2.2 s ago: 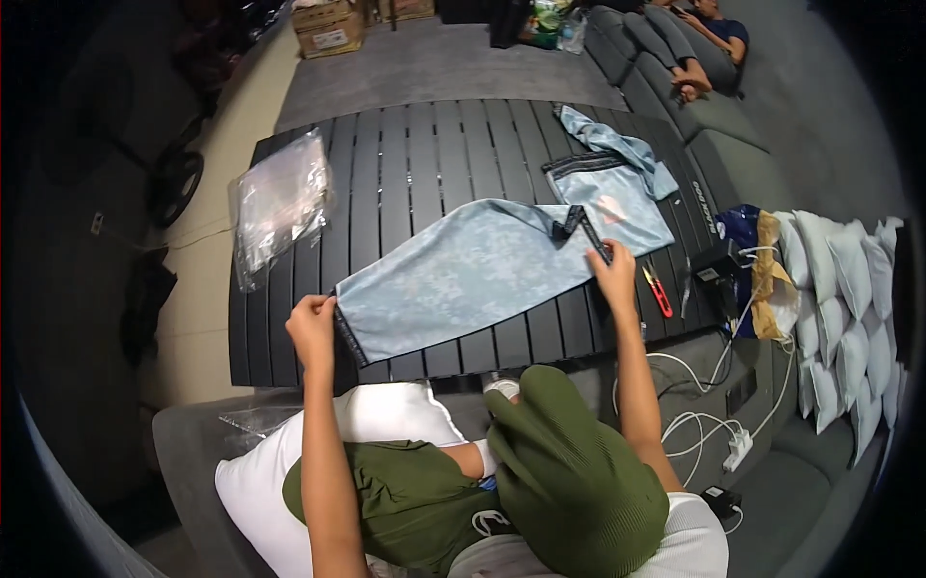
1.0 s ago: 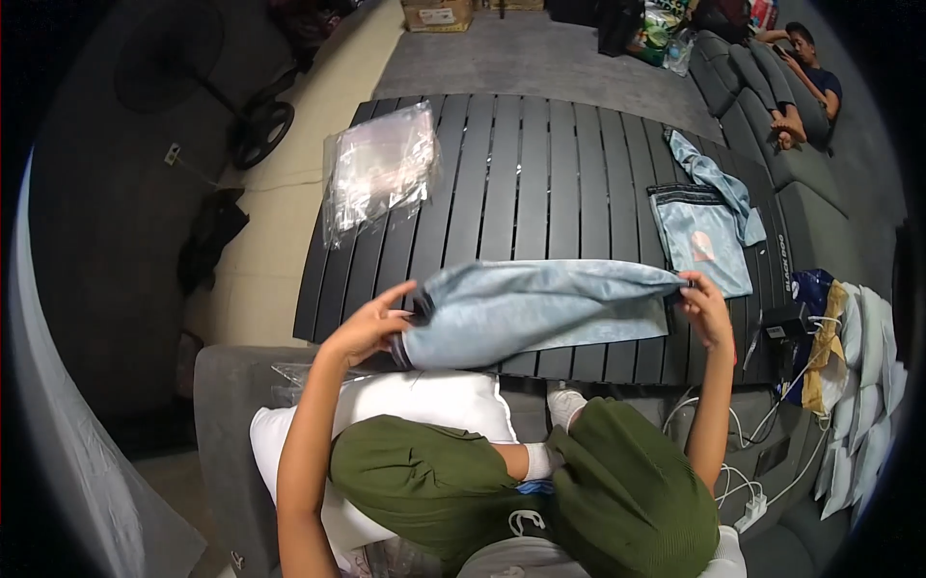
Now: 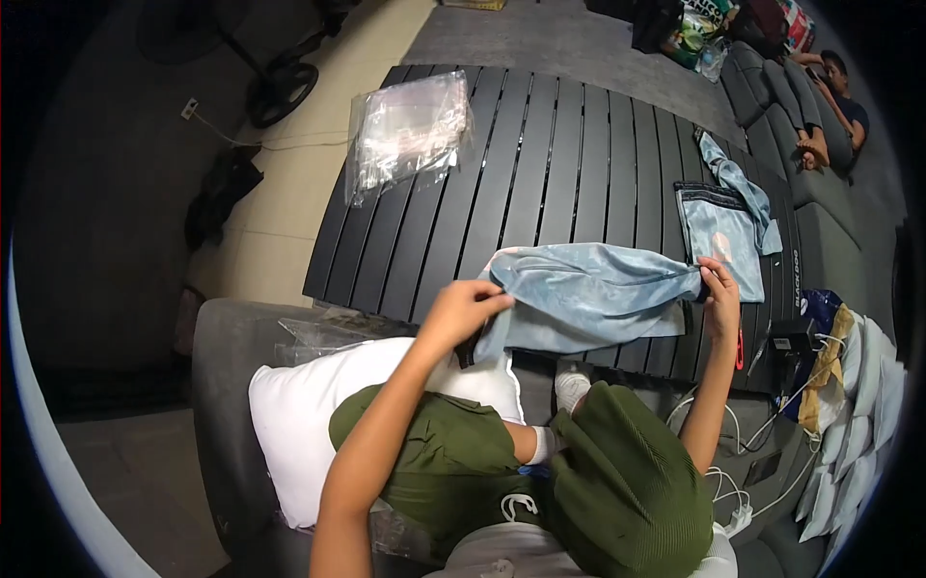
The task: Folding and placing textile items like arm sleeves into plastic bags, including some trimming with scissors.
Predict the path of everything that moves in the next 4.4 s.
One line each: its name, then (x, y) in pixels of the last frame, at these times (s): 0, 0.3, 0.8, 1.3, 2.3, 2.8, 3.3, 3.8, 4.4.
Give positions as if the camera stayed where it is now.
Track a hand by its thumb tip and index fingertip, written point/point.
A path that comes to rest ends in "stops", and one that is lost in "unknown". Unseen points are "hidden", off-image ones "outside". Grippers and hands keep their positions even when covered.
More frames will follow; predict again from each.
light blue patterned sleeve with black cuffs: (586, 293) (577, 286) (581, 287) (586, 283) (622, 292) (594, 288) (602, 282) stops
red thread snips: (739, 348) (739, 348) (739, 348) (739, 348) (745, 347) (693, 268) (564, 312) (556, 314) (578, 310)
left hand: (507, 306)/(497, 306) (440, 260)/(441, 266) (449, 259)/(427, 218) (478, 269)/(477, 234) (527, 327)/(514, 254) (521, 307)/(513, 262) (531, 312)/(520, 265) stops
right hand: (706, 273)/(701, 262) (727, 279)/(721, 267) (727, 283)/(723, 269) (726, 301)/(739, 293) (728, 336)/(736, 336) (684, 274)/(668, 264) (533, 323)/(561, 318) (532, 326)/(565, 330) (560, 318)/(581, 332)

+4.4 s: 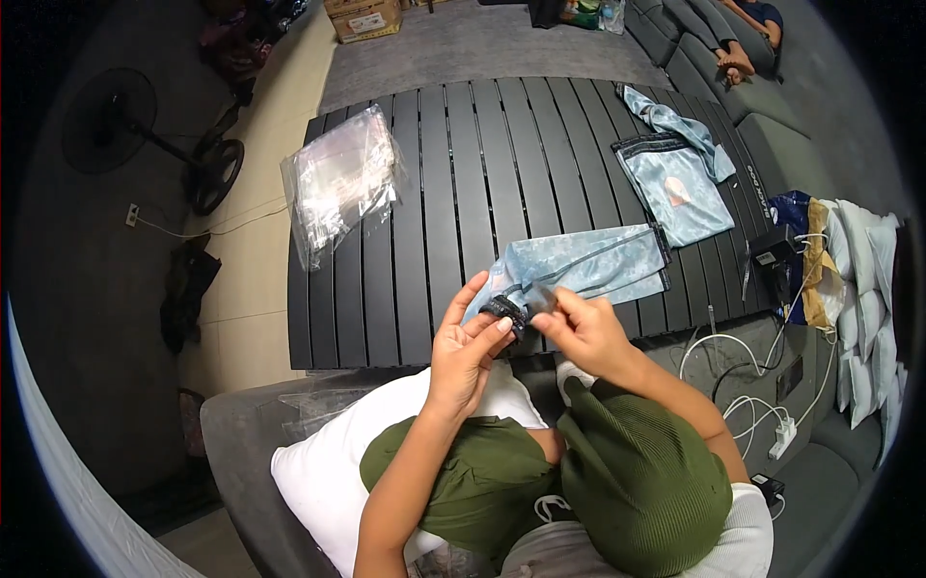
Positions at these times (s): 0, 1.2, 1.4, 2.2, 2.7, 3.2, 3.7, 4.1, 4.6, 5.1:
light blue patterned sleeve with black cuffs: (564, 267) (568, 269) (569, 268) (570, 269) (569, 266) (542, 278) (530, 276) (512, 281) (512, 286) (558, 324)
red thread snips: (550, 305) (541, 314) (541, 316) (545, 318) (557, 299) (598, 281) (607, 264) (640, 251) (631, 269) (668, 262)
left hand: (505, 322)/(482, 276) (513, 326)/(490, 280) (516, 330)/(493, 280) (518, 328)/(491, 278) (521, 328)/(491, 278) (448, 298)/(453, 282) (393, 292)/(394, 274) (366, 297)/(367, 278) (476, 290)/(469, 267) (592, 299)/(589, 315)
right hand: (537, 315)/(562, 320) (530, 330)/(556, 326) (527, 331)/(555, 326) (531, 330)/(555, 324) (542, 315)/(566, 319) (588, 239)/(590, 269) (600, 236)/(589, 237) (624, 247)/(629, 251) (605, 288)/(584, 268) (646, 312)/(617, 276)

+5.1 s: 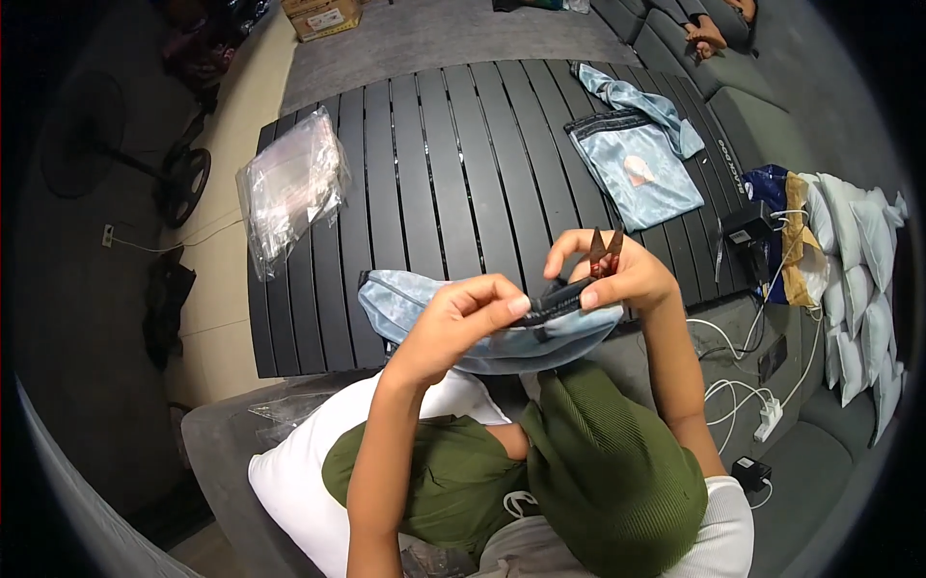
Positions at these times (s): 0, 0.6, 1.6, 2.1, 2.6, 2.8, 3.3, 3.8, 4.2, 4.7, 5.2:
light blue patterned sleeve with black cuffs: (485, 329) (532, 215) (513, 282) (503, 234) (498, 239) (499, 241) (476, 256) (477, 251) (480, 250) (476, 254) (482, 250)
red thread snips: (603, 257) (577, 27) (624, 176) (502, 281) (495, 330) (496, 339) (498, 346) (511, 298) (499, 313) (502, 324) (492, 316)
left hand: (519, 302)/(519, 318) (441, 252)/(427, 261) (364, 303)/(399, 302) (392, 300)/(415, 284) (444, 321)/(432, 288) (443, 320)/(427, 286) (446, 324)/(402, 272) (441, 324)/(400, 280) (455, 330)/(402, 275) (457, 330)/(408, 274) (463, 332)/(412, 272)
right hand: (582, 313)/(551, 273) (545, 37)/(531, 18) (623, 179)/(628, 175) (489, 309)/(491, 287) (481, 333)/(484, 311) (492, 336)/(490, 322) (485, 347)/(498, 331) (496, 309)/(503, 285) (486, 331)/(493, 295) (482, 338)/(493, 312) (477, 337)/(506, 324)

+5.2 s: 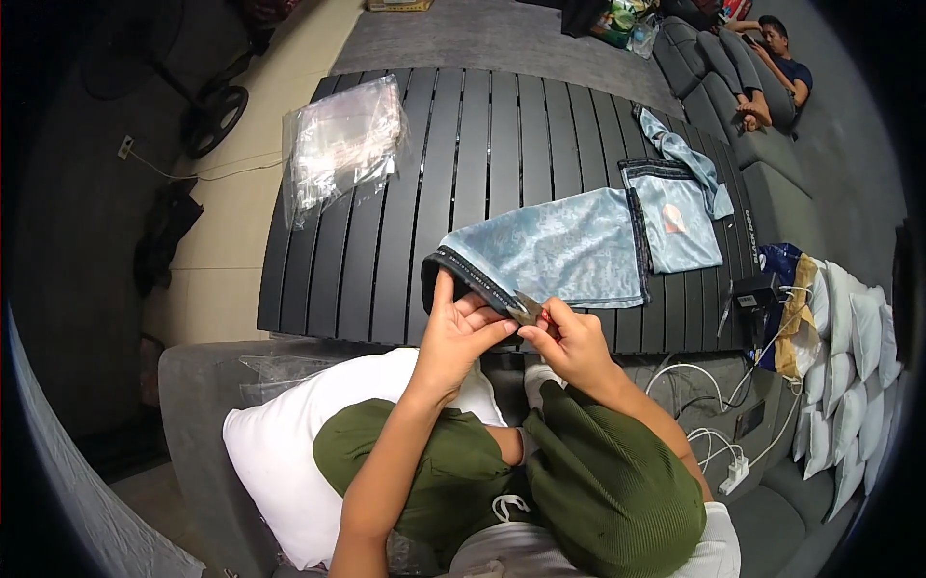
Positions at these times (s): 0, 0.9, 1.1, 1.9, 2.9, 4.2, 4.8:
light blue patterned sleeve with black cuffs: (547, 251) (557, 257) (568, 253) (563, 254) (562, 257) (535, 254) (511, 263)
red thread snips: (535, 316) (539, 315) (553, 299) (531, 311) (549, 296) hidden hidden
left hand: (511, 324)/(469, 255) (512, 320)/(465, 255) (500, 309)/(466, 260) (498, 308)/(440, 247) (499, 307)/(427, 244) (334, 223)/(340, 202) (385, 205)/(391, 226)
right hand: (519, 334)/(546, 327) (526, 326)/(550, 326) (545, 315)/(561, 323) (519, 328)/(544, 323) (541, 307)/(555, 319) (724, 199)/(722, 202) (623, 212)/(629, 224)

